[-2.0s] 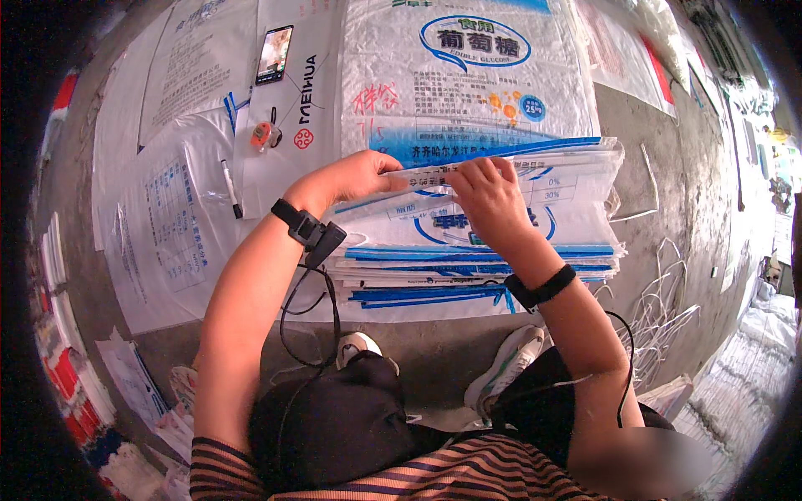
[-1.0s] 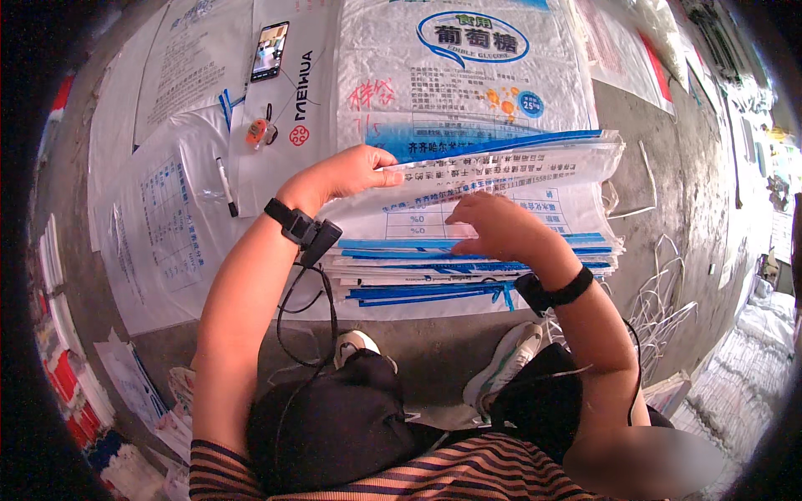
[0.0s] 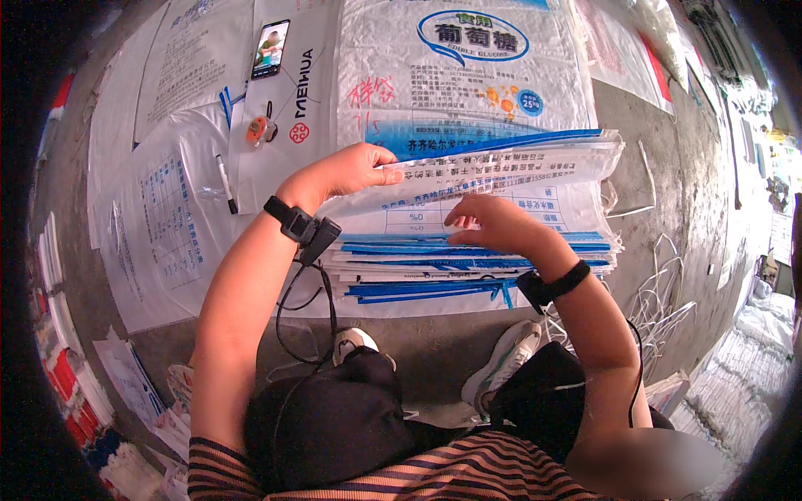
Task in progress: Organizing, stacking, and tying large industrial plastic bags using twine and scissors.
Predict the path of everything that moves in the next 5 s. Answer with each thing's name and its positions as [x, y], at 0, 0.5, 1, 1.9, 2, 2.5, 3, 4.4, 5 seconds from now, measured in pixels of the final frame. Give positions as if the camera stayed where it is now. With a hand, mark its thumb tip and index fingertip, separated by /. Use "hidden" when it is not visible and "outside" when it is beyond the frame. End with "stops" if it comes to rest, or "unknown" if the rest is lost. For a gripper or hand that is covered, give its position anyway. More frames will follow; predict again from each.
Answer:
white and blue glucose bag with red handwriting: [462, 84] [463, 84] [464, 84] [464, 84] [463, 83] [463, 85] [473, 92] [490, 94] [495, 90]
left hand: [404, 178]/[398, 183] [403, 180]/[397, 183] [411, 183]/[404, 189] [406, 183]/[404, 182] [405, 181]/[404, 180] [402, 204]/[403, 197] [294, 248]/[294, 248] [338, 206]/[332, 204] [339, 198]/[338, 198]
right hand: [456, 240]/[453, 225] [455, 237]/[458, 234] [453, 194]/[442, 174] [461, 194]/[458, 185] [461, 195]/[459, 188] [475, 200]/[474, 194] [573, 249]/[568, 230] [544, 173]/[543, 171] [519, 229]/[511, 217]

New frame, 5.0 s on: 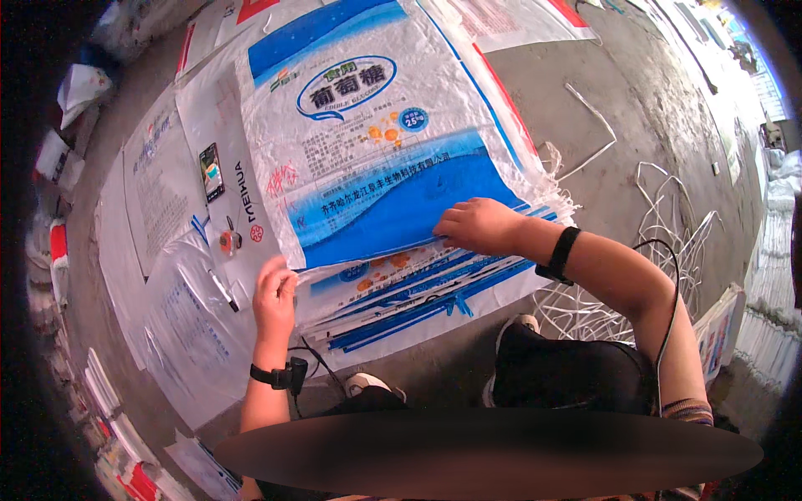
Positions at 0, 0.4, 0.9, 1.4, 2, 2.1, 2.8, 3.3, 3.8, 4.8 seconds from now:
white and blue glucose bag with red handwriting: [367, 132] [372, 133] [371, 136] [373, 136] [372, 136] [374, 139] [331, 156] [331, 156] [331, 156] [361, 149]
left hand: [291, 277]/[290, 277] [304, 301]/[299, 300] [295, 285]/[297, 288] [309, 291]/[308, 294] [312, 300]/[310, 299] [316, 300]/[314, 298] [356, 323]/[337, 288] [283, 302]/[278, 291] [235, 298]/[231, 292] [365, 288]/[362, 271]
right hand: [455, 239]/[443, 231] [503, 233]/[493, 226] [524, 192]/[543, 170] [533, 193]/[537, 207] [525, 206]/[536, 205] [525, 206]/[536, 205] [478, 255]/[441, 239] [393, 472]/[358, 479] outside [457, 252]/[454, 241]

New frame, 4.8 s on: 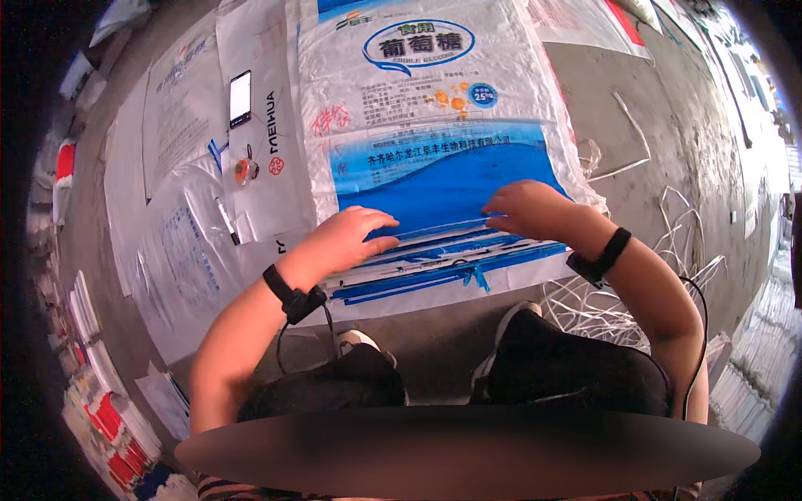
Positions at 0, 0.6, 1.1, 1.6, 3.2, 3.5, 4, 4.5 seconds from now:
white and blue glucose bag with red handwriting: [429, 98] [439, 57] [418, 33] [416, 66] [287, 122] [287, 122] [287, 122] hidden
blue bag with white stripe and orange dots: hidden [453, 151] [453, 151] [456, 181] hidden outside [459, 63] [425, 73]
left hand: [393, 241]/[393, 223] [322, 105]/[300, 118] [320, 150]/[323, 139] [352, 202]/[376, 187] [389, 232]/[417, 222] [388, 203]/[407, 201] [346, 176]/[352, 176] [291, 230]/[296, 218]
right hand: [493, 224]/[490, 213] [488, 237]/[478, 216] [511, 207]/[484, 192] [526, 179]/[511, 168] unknown

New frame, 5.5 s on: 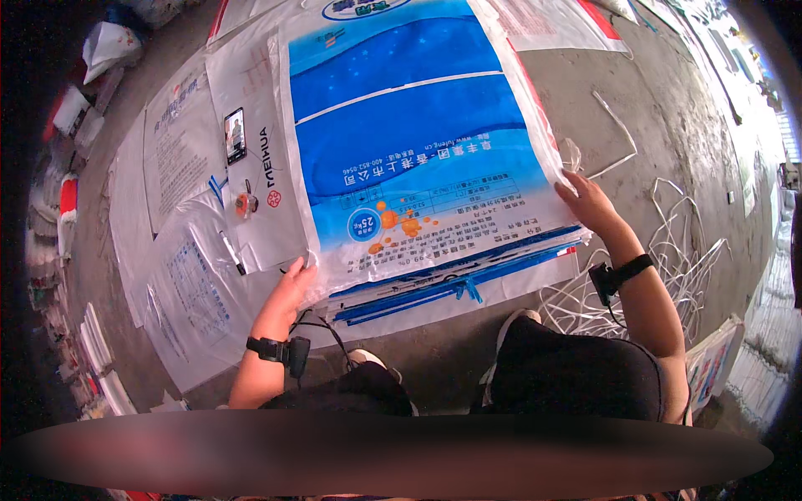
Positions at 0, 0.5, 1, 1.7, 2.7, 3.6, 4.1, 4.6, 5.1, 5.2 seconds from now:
blue bag with white stripe and orange dots: [407, 125] [317, 147] hidden hidden hidden hidden hidden hidden hidden hidden
left hand: [314, 269]/[305, 260] [330, 255]/[321, 254] [274, 262]/[275, 259] [310, 104]/[320, 84] unknown
right hand: [551, 192]/[556, 176] [561, 191]/[569, 179] [564, 187]/[566, 170] [373, 178]/[328, 148] [112, 228]/[80, 184] unknown

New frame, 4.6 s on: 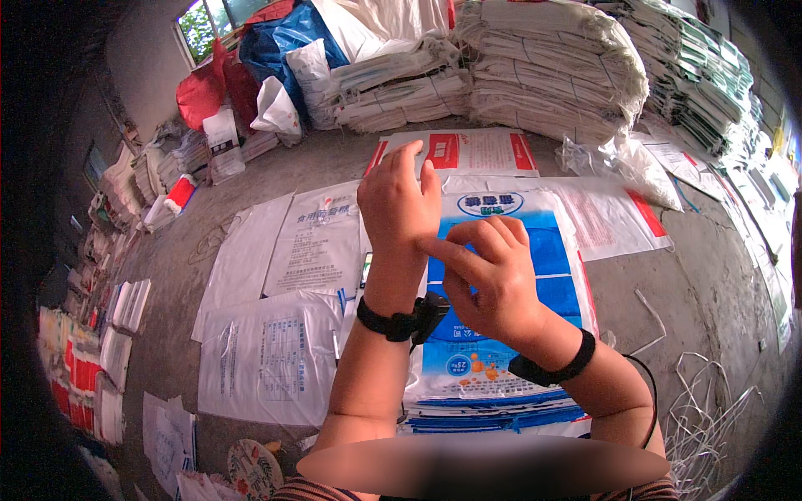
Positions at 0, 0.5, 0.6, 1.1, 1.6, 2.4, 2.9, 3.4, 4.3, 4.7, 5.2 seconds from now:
left hand: [428, 166]/[417, 145] [430, 169]/[418, 149] [432, 168]/[420, 149] [437, 169]/[428, 149] [434, 174]/[423, 155] [461, 200]/[457, 175] [466, 208]/[469, 181] [446, 197]/[436, 174] [459, 213]/[453, 188] [461, 211]/[455, 186] [447, 222]/[446, 202]
right hand: [454, 274]/[430, 246] [458, 275]/[436, 249] [455, 266]/[438, 238] [434, 265]/[431, 233] [417, 295]/[413, 270] [425, 266]/[433, 228] [415, 275]/[428, 232] [400, 296]/[416, 247] [420, 277]/[432, 247] [418, 294]/[429, 258] [419, 285]/[425, 266]

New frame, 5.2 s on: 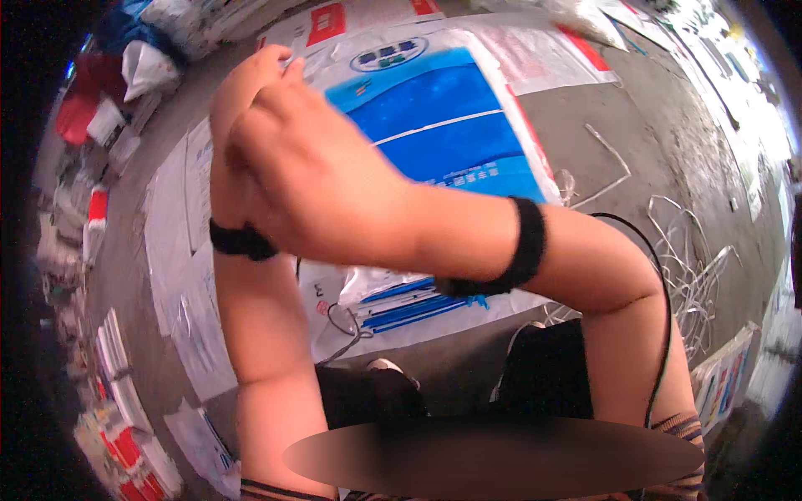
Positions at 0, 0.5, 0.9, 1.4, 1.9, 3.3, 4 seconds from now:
length of white twine: [628, 174] [628, 174] [628, 174] [611, 174] [614, 187] [618, 176] [616, 189]
left hand: [291, 75]/[286, 52] [305, 274]/[300, 275] [337, 273]/[352, 285] [331, 297]/[326, 303] [318, 339]/[317, 342] [325, 299]/[323, 297] [327, 276]/[334, 287]
right hand: [255, 174]/[249, 144] [517, 157]/[522, 154] [604, 212]/[606, 214] [594, 214]/[592, 201] [594, 216]/[591, 207] [591, 210]/[587, 198] [604, 205]/[604, 203]

